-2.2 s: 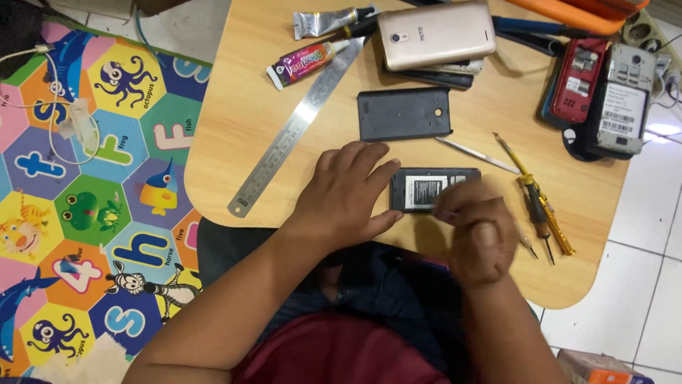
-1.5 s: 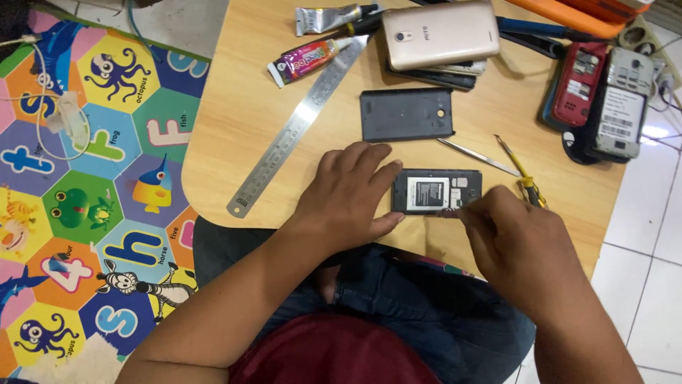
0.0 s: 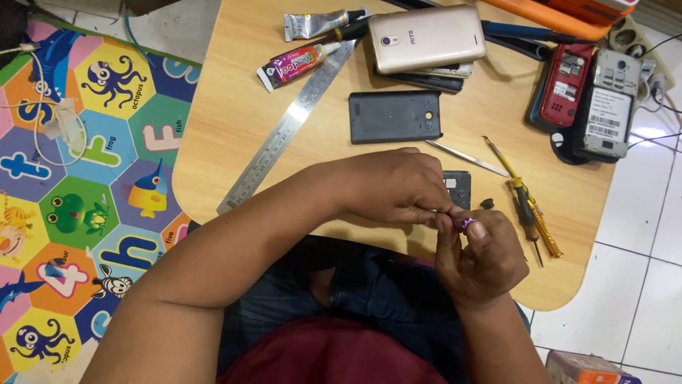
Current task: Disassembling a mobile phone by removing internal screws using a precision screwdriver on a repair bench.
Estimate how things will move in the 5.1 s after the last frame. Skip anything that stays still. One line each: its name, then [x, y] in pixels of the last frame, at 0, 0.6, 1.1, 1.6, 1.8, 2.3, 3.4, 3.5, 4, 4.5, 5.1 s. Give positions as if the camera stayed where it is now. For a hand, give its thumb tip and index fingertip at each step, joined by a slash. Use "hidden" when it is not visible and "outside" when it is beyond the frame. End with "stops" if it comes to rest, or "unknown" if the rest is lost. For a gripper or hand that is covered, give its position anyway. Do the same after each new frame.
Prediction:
left hand: [443, 225]/[438, 222] [443, 229]/[437, 213] [445, 232]/[432, 218] [424, 238]/[441, 176] [391, 224]/[396, 172] [393, 213]/[406, 172] [395, 221]/[410, 169] stops
right hand: [444, 218]/[478, 221] [452, 223]/[479, 219] [442, 221]/[463, 224] [458, 221]/[492, 226] [461, 226]/[487, 228] [453, 221]/[481, 229] [461, 222]/[490, 224] [468, 220]/[498, 225] [461, 225]/[495, 228] [459, 220]/[502, 225] [462, 226]/[495, 227]

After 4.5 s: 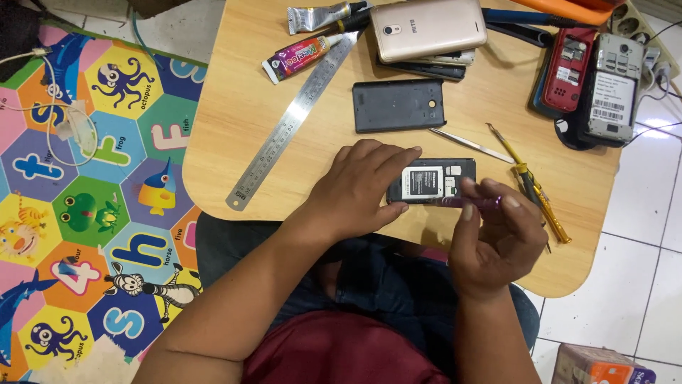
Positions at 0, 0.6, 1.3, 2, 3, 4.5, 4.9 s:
purple precision screwdriver: [469, 202] [467, 204] [480, 208] [524, 192] [526, 178] [537, 211] [533, 211]
left hand: [399, 209]/[414, 153] [399, 209]/[414, 153] [398, 208]/[413, 155] [406, 206]/[419, 177] [443, 184]/[449, 170] [442, 201]/[453, 160] [442, 202]/[454, 160]
right hand: [464, 202]/[507, 203] [468, 207]/[500, 205] [475, 217]/[521, 217] [531, 187]/[580, 189] [543, 169]/[582, 179] [544, 206]/[591, 221] [540, 206]/[587, 221]

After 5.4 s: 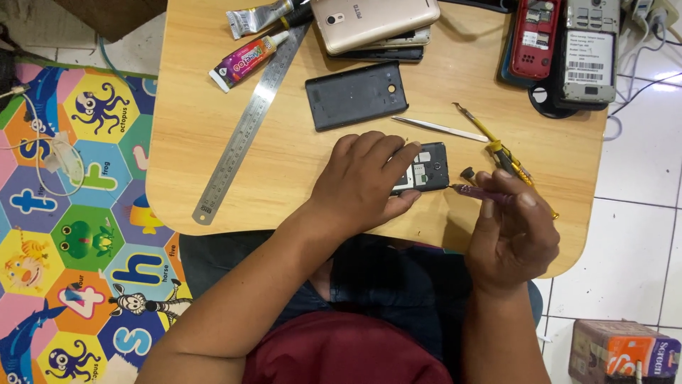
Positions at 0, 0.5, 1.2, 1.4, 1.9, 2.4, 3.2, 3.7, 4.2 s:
purple precision screwdriver: [487, 194] [503, 196] [506, 203] hidden hidden hidden [501, 219] [530, 212] [560, 203]
rose-gold screwdriver with black cap: [484, 192] [484, 192] [484, 192] [484, 192] hidden hidden [466, 222] [507, 192] [514, 178]
left hand: [412, 190]/[416, 150] [412, 192]/[414, 151] [411, 193]/[412, 152] [414, 193]/[413, 151] [414, 195]/[413, 153] [414, 195]/[414, 153] [406, 196]/[415, 153] [407, 197]/[413, 154] [402, 200]/[411, 157]
right hand: [493, 202]/[525, 202] [511, 198]/[549, 198] [522, 203]/[558, 197] [456, 200]/[455, 181] [459, 206]/[459, 188] [464, 201]/[461, 188] [529, 211]/[552, 209] [543, 197]/[573, 179] [549, 220]/[568, 188]

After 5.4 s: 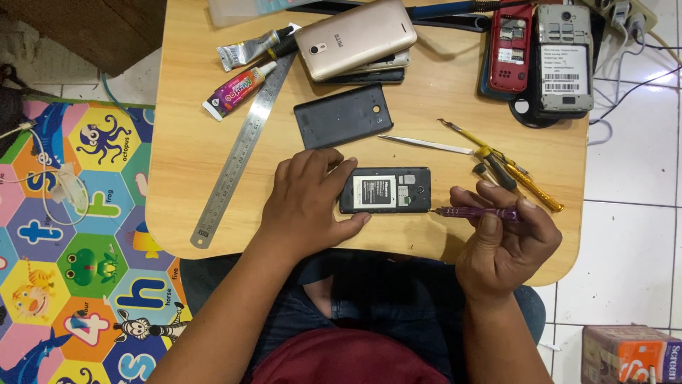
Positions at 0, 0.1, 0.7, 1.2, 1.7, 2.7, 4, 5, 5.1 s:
purple precision screwdriver: [476, 213] [475, 213] [471, 215] [494, 193] [462, 159] [485, 169] [473, 169] [452, 155] [459, 155]
left hand: [363, 219]/[351, 165] [364, 220]/[351, 164] [363, 220]/[352, 164] [365, 220]/[353, 164] [390, 181]/[385, 155] [393, 158]/[391, 159] [364, 220]/[350, 167] [392, 162]/[388, 161] [390, 161]/[387, 161]
right hand: [492, 216]/[520, 210] [490, 215]/[519, 209] [488, 219]/[515, 214] [519, 189]/[556, 185] [488, 154]/[519, 150] [507, 166]/[540, 165] [492, 169]/[518, 159] [478, 151]/[507, 143] [487, 149]/[515, 144]

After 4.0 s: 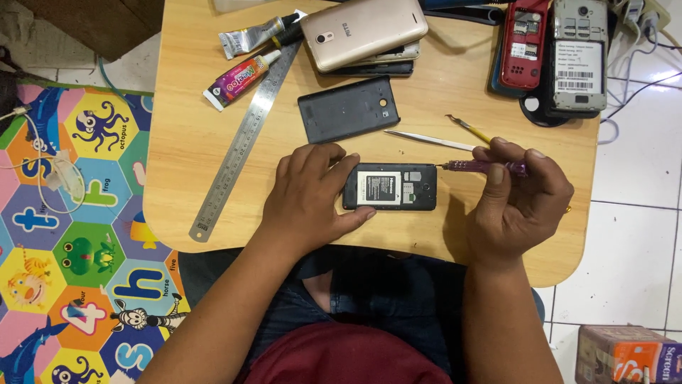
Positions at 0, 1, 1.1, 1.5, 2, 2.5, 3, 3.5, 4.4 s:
purple precision screwdriver: [483, 166] [462, 152] [469, 153] [489, 159] [492, 159] [485, 163] [429, 160] [421, 160] [403, 152]
left hand: [367, 216]/[355, 161] [398, 157]/[393, 155] [396, 156]/[393, 156] [397, 157]/[399, 156] [393, 150]/[398, 140] [357, 216]/[343, 159] stops
right hand: [502, 167]/[531, 158] [490, 148]/[521, 141] [498, 147]/[528, 143] [520, 155]/[549, 153] [525, 153]/[552, 153] [513, 156]/[543, 154] [441, 160]/[467, 152] [429, 162]/[455, 155] [393, 154]/[413, 138]

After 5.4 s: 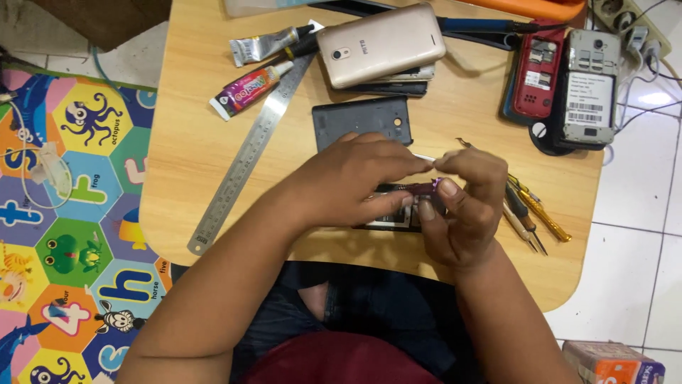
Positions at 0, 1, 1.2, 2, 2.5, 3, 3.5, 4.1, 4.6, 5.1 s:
purple precision screwdriver: [420, 188] [417, 185] [417, 185] [414, 188] [406, 191] [410, 190] [412, 189] [423, 191] [426, 188] [433, 180]
left hand: [407, 191]/[424, 163] [419, 197]/[412, 195] [421, 196]/[412, 188] [420, 204]/[406, 200] [420, 217]/[423, 186] [421, 225]/[429, 181] [414, 235]/[423, 178] [372, 239]/[369, 178] stops
right hand: [421, 199]/[442, 183] [424, 187]/[429, 187] [428, 187]/[433, 185] [422, 192]/[428, 188] [425, 203]/[435, 190] [427, 201]/[435, 188] [420, 211]/[440, 186] [422, 186]/[454, 178] [429, 189]/[462, 174] [425, 183]/[474, 163]

